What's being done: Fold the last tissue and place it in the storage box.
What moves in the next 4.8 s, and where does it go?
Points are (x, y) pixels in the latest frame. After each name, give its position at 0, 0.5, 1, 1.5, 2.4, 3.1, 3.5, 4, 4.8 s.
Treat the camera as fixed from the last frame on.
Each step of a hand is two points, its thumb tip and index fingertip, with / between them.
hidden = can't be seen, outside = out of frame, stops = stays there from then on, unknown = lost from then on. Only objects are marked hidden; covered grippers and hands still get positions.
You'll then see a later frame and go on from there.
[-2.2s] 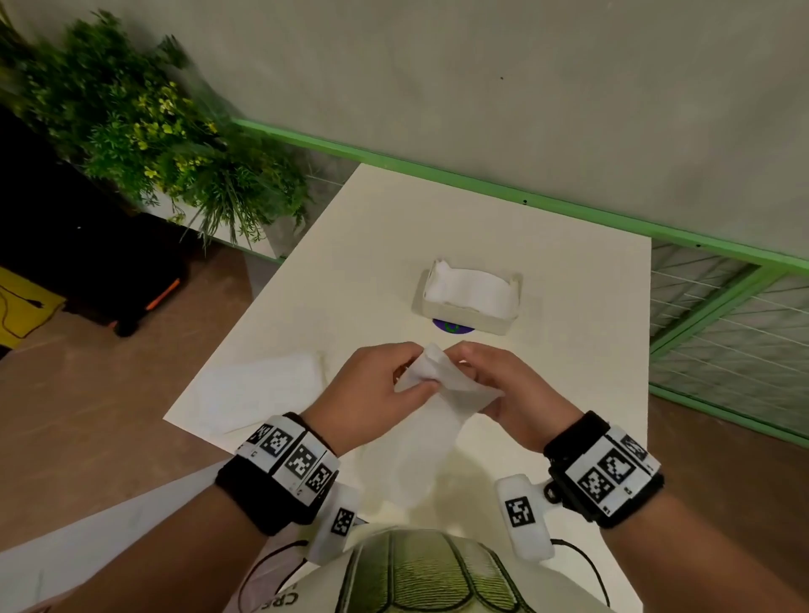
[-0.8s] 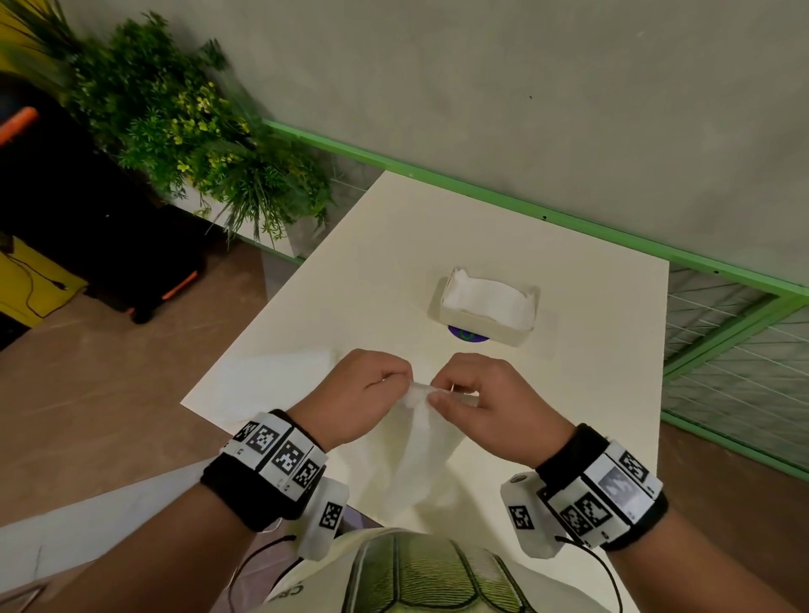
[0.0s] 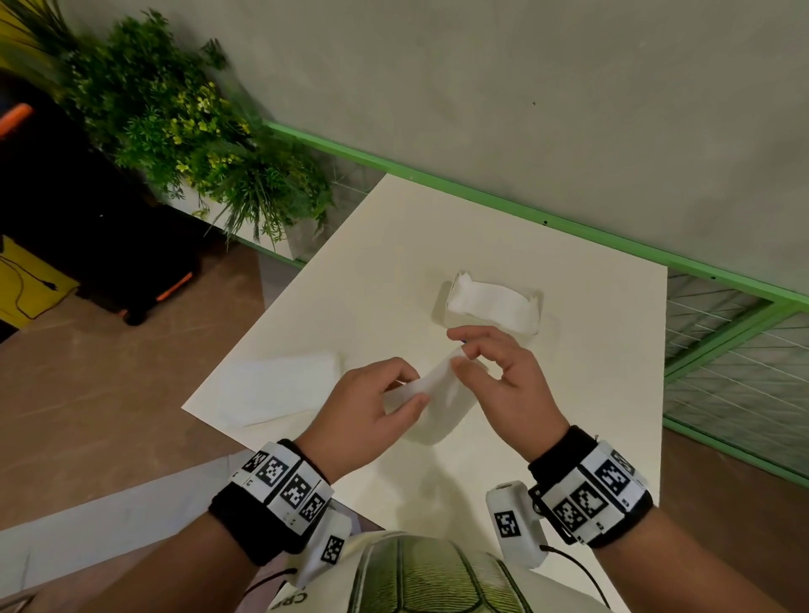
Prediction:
single white tissue: (437, 398) (351, 400) (283, 383) (279, 384) (390, 405) (442, 407) (384, 438) (313, 419) (277, 391)
left hand: (423, 395)/(416, 397) (324, 394)/(321, 391) (236, 380)/(230, 370) (234, 382)/(228, 365) (322, 407)/(325, 360) (412, 401)/(383, 416) (353, 417)/(339, 435) (254, 401)/(258, 393) (234, 376)/(224, 364)
right hand: (458, 361)/(463, 374) (392, 349)/(393, 359) (328, 377)/(339, 365) (336, 361)/(342, 352) (428, 378)/(434, 366) (450, 410)/(452, 355) (416, 407)/(418, 408) (331, 394)/(336, 399) (319, 371)/(334, 346)

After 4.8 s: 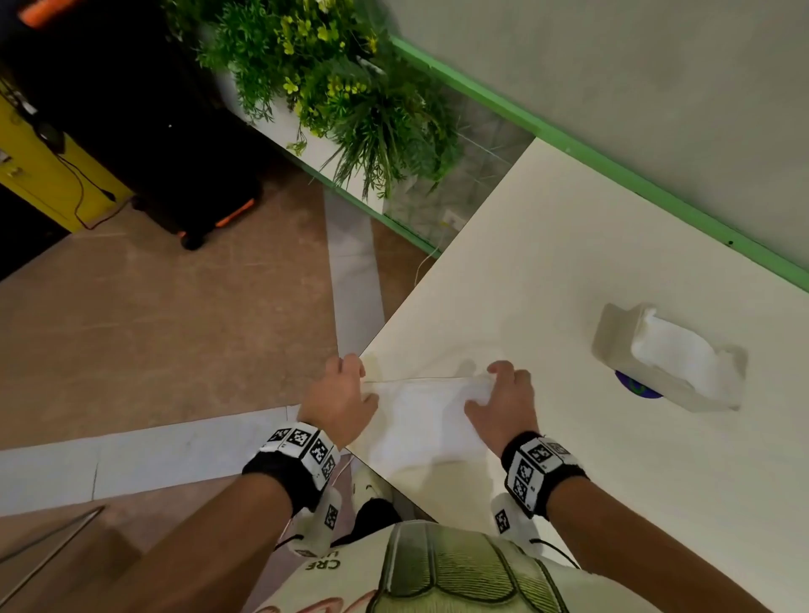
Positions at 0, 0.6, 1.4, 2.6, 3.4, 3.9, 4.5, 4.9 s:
single white tissue: (422, 420) (424, 427) (551, 450) (679, 440) (679, 454) (684, 446) (678, 437) (702, 449)
stack of folded white tissues: (422, 423) (422, 423) (562, 458) (698, 450) (698, 462) (704, 456) (696, 446) (724, 459)
translucent tissue storage box: (680, 360) (680, 360) (680, 360) (680, 360) (777, 430) outside stops
left hand: (372, 393)/(359, 374) (390, 408)/(378, 405) (515, 408)/(525, 395) (646, 421)/(620, 372) (638, 419)/(629, 382) (642, 415)/(636, 372) (640, 411)/(648, 367) (685, 438)/(696, 390)
right hand: (472, 404)/(487, 373) (457, 398)/(458, 376) (594, 451)/(587, 431) (723, 458)/(717, 448) (728, 469)/(732, 470) (735, 462)/(769, 435) (722, 457)/(731, 428) (734, 469)/(739, 441)

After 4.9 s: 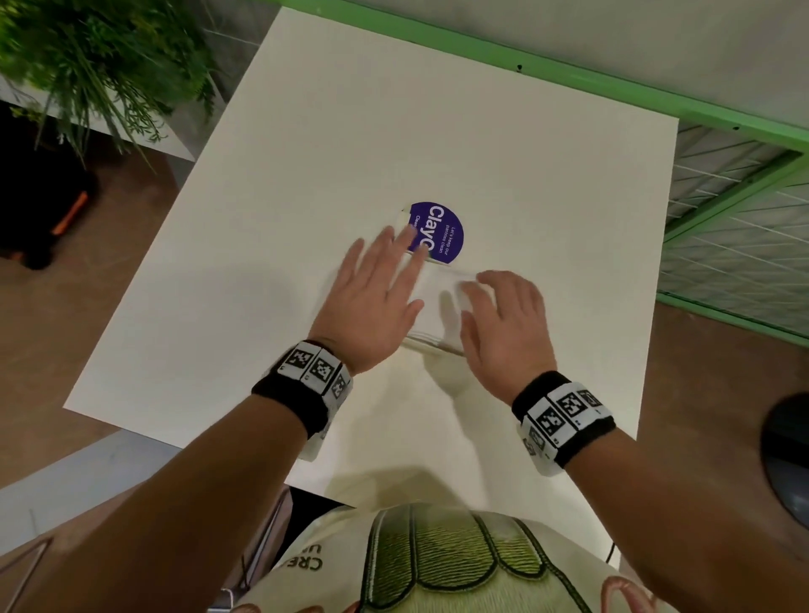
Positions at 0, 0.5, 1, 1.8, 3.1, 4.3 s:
single white tissue: (437, 303) (448, 302) (443, 300) (450, 303) (454, 304) (458, 295)
stack of folded white tissues: (437, 307) (448, 306) (443, 304) (450, 305) (454, 307) (458, 297)
translucent tissue storage box: (436, 322) (436, 322) (436, 322) (436, 322) (456, 311) (456, 303)
left hand: (417, 298)/(415, 244) (429, 315)/(427, 271) (367, 304)/(388, 280) (390, 299)/(405, 264) (398, 269)/(381, 267) (420, 310)/(427, 257)
right hand: (474, 313)/(475, 283) (464, 333)/(475, 294) (507, 343)/(515, 317) (512, 331)/(518, 300) (510, 316)/(526, 296) (498, 311)/(511, 276)

